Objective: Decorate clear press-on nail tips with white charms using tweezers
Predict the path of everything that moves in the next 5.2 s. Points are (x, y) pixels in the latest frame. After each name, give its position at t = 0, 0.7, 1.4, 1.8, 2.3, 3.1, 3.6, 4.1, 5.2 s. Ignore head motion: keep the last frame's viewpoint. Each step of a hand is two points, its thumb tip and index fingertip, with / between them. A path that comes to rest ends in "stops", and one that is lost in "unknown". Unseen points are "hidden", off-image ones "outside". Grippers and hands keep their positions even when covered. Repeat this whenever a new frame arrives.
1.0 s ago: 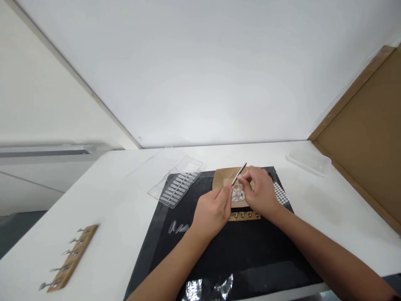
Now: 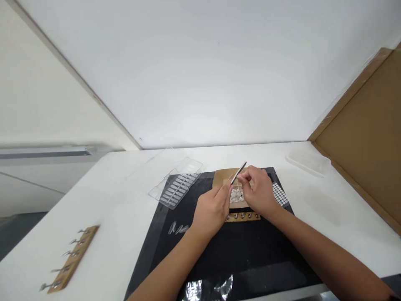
slim metal nail file: (237, 175) (237, 175) (206, 171) (206, 178) (213, 174) stops
clear press-on nail tip: (237, 177) (233, 183) (239, 183) (239, 187) (237, 191) (243, 200) (241, 197) (235, 210) (236, 215)
left hand: (231, 190)/(233, 182) (230, 190)/(233, 183) (204, 178)/(204, 181) (203, 184)/(201, 193) (236, 194)/(239, 192) (238, 199)/(239, 196) (240, 198)/(231, 195) (224, 184)/(220, 189) (229, 202)/(231, 200)
right hand: (239, 179)/(243, 187) (237, 179)/(241, 187) (242, 182)/(244, 189) (242, 187)/(245, 194) (244, 195)/(249, 205) (246, 202)/(250, 209) (239, 196)/(243, 194) (232, 218)/(236, 208) (230, 225)/(241, 212)

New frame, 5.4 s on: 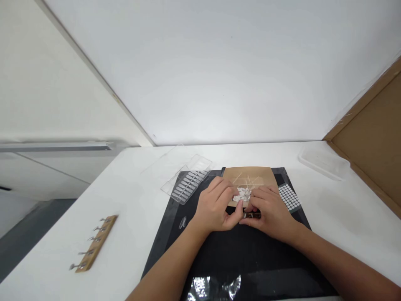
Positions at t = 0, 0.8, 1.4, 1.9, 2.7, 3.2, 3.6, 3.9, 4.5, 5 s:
left hand: (238, 201)/(240, 200) (238, 200)/(239, 199) (235, 197)/(235, 196) (226, 192)/(227, 190) (228, 195)/(230, 193) stops
right hand: (240, 222)/(252, 213) (243, 225)/(249, 218) (242, 218)/(250, 221) (242, 221)/(245, 216) (240, 219)/(233, 214) (243, 220)/(233, 213) (240, 219)/(232, 214) (239, 219)/(232, 217) (243, 218)/(239, 219) (244, 219)/(240, 223)

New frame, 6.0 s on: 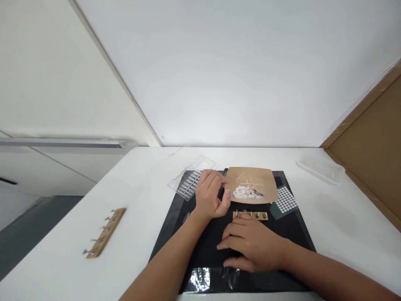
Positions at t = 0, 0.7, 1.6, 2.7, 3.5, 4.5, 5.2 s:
slim metal nail file: (225, 172) (225, 172) (225, 172) (225, 172) (225, 172) (214, 164) (257, 179)
clear press-on nail tip: hidden hidden (196, 238) (251, 191) (253, 186) (259, 178) (255, 185)
left hand: (227, 189)/(230, 187) (216, 179)/(223, 180) (195, 237)/(196, 241) (250, 191)/(251, 193) (222, 180)/(219, 186) (208, 177)/(204, 177) (244, 192)/(248, 182)
right hand: (222, 270)/(219, 249) (220, 283)/(216, 261) (226, 257)/(218, 252) (250, 192)/(248, 189) (256, 184)/(255, 186) (262, 179)/(259, 182) (257, 182)/(255, 189)

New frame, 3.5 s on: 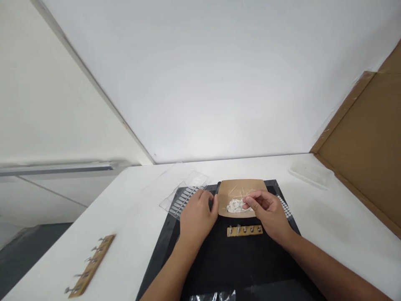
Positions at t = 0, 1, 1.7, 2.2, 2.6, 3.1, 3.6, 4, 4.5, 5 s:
slim metal nail file: (217, 189) (206, 180) (249, 193) (245, 190) (244, 189) (239, 188) (240, 188) (238, 190) stops
clear press-on nail tip: (244, 201) (250, 191) (247, 199) (245, 197) (245, 195) (238, 195) (242, 191) (237, 197) stops
left hand: (214, 196)/(212, 202) (200, 194)/(197, 193) (237, 206)/(240, 195) (236, 206)/(239, 203) (236, 206)/(239, 203) (233, 205)/(234, 211) (232, 206)/(233, 211) (233, 206)/(233, 215) (232, 206)/(233, 211) (231, 207)/(232, 215)
right hand: (246, 198)/(246, 200) (253, 192)/(250, 195) (249, 195)/(247, 202) (246, 198)/(247, 203) (248, 195)/(247, 201) (242, 196)/(242, 204) (245, 191)/(245, 199) (241, 193)/(243, 201) stops

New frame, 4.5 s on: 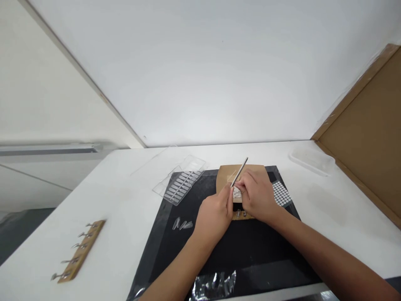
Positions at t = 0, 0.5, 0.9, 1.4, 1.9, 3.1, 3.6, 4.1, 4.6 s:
slim metal nail file: (239, 173) (237, 174) (239, 174) (238, 173) (238, 173) (207, 168) (214, 180) stops
clear press-on nail tip: (236, 183) (235, 183) (240, 175) (240, 176) (238, 177) (242, 183) (240, 189) (241, 195) (246, 197)
left hand: (232, 191)/(233, 196) (231, 191)/(232, 200) (231, 192)/(232, 198) (231, 192)/(232, 198) (231, 192)/(233, 199) (204, 180)/(202, 181) (215, 181)/(211, 178) (240, 194)/(243, 200) (247, 198)/(248, 209)
right hand: (240, 179)/(243, 186) (240, 179)/(243, 187) (242, 176)/(244, 185) (241, 176)/(245, 186) (240, 178)/(244, 186) (246, 181)/(248, 188) (244, 187)/(246, 196) (243, 197)/(248, 206) (246, 196)/(250, 196)

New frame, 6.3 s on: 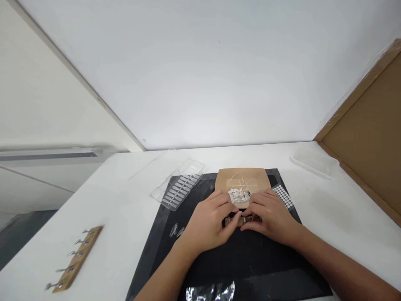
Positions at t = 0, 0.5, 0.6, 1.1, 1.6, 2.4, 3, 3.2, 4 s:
clear press-on nail tip: hidden hidden hidden hidden hidden (188, 232) (188, 229) (198, 222) (249, 221)
left hand: (237, 212)/(235, 218) (238, 211)/(235, 217) (238, 210)/(235, 217) (235, 208)/(235, 211) (214, 203)/(215, 203) (186, 235)/(190, 231) (187, 228)/(187, 234) (194, 225)/(197, 225) (250, 222)/(246, 221)
right hand: (239, 228)/(247, 216) (241, 232)/(248, 217) (242, 231)/(249, 221) (241, 224)/(252, 226) (244, 222)/(251, 227) (252, 220)/(249, 212) (252, 221)/(247, 213) (252, 221)/(248, 213) (249, 228)/(250, 219)

